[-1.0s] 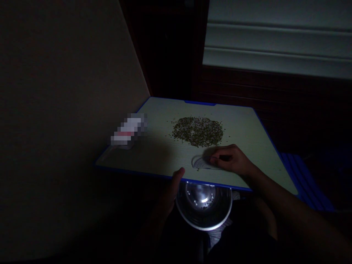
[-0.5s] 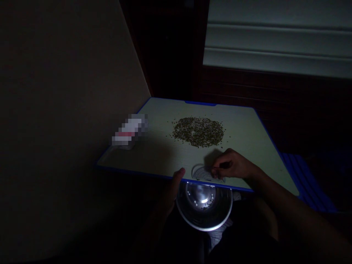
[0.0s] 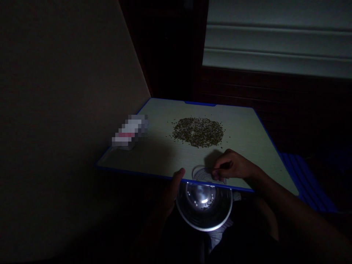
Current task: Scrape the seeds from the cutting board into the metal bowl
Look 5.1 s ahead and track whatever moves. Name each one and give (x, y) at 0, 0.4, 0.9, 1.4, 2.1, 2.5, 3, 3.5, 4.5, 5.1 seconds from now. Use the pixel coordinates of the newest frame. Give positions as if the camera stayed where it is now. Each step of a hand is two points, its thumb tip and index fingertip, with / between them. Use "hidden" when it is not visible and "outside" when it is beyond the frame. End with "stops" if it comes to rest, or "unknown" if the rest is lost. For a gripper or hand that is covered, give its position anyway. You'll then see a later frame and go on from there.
clear plastic semicircular scraper: (206, 175) (207, 175) (205, 148) (207, 148) (207, 147) (206, 150) (203, 154) (202, 159) (206, 176) (219, 140)
right hand: (214, 175)/(216, 180) (214, 176)/(216, 180) (217, 147)/(216, 150) (214, 148)/(212, 149) (214, 148)/(212, 149) (212, 150)/(210, 151) (211, 155)/(207, 155) (210, 161)/(204, 160) (211, 175)/(212, 177) (225, 141)/(222, 139)

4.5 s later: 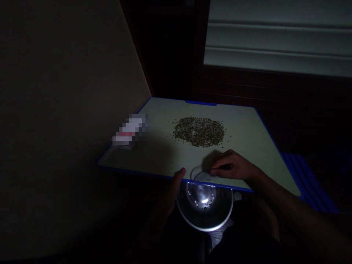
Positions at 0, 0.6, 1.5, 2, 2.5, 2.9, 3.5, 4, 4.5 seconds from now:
clear plastic semicircular scraper: (206, 176) (220, 139) (231, 141) (231, 145) (233, 147) (233, 148) (232, 148) (227, 152) (223, 158)
left hand: (184, 167)/(185, 170) (184, 167)/(185, 170) (182, 169)/(183, 169) (182, 169)/(183, 170) (182, 168)/(181, 168) (181, 168)/(182, 168) (182, 168)/(183, 168) (182, 168)/(182, 167) (182, 168)/(178, 164)
right hand: (212, 176)/(213, 177) (226, 141)/(223, 139) (236, 144)/(236, 144) (236, 147)/(235, 146) (240, 150)/(239, 149) (240, 151)/(239, 150) (239, 151)/(238, 150) (235, 155)/(233, 155) (231, 163)/(229, 161)

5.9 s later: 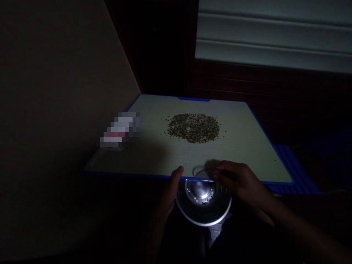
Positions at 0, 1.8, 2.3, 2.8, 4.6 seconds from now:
clear plastic semicircular scraper: (208, 175) (210, 141) (208, 145) (208, 145) (203, 172)
right hand: (216, 175)/(212, 176) (215, 143)/(212, 142) (217, 145)/(214, 145) (216, 144)/(213, 143) (210, 173)/(212, 175)

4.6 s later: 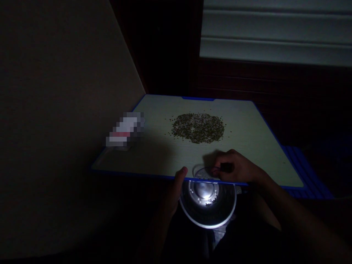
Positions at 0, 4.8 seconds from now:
clear plastic semicircular scraper: (207, 174) (199, 146)
right hand: (214, 175)/(216, 177) (207, 146)/(203, 144)

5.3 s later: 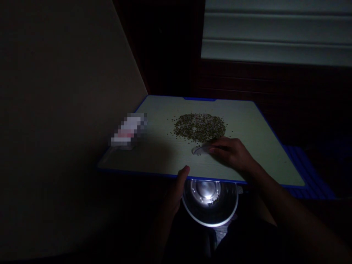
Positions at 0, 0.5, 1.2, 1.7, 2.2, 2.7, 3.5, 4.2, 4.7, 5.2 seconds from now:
clear plastic semicircular scraper: (203, 150) (206, 165) (207, 171) (212, 139) (210, 142) (208, 144) (207, 150) (208, 166) (209, 171) (210, 172)
right hand: (211, 151)/(208, 150) (212, 166)/(213, 169) (216, 173)/(215, 173) (218, 141)/(215, 138) (215, 143)/(212, 142) (215, 143)/(212, 144) (214, 150)/(216, 155) (213, 165)/(214, 168) (216, 171)/(215, 172) (217, 172)/(216, 173)

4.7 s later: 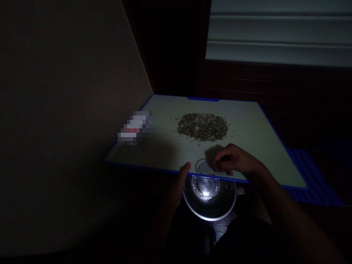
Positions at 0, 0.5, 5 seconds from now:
clear plastic semicircular scraper: (210, 169) (210, 169) (205, 141)
right hand: (216, 169)/(215, 170) (217, 169)/(216, 171) (214, 142)/(211, 142)

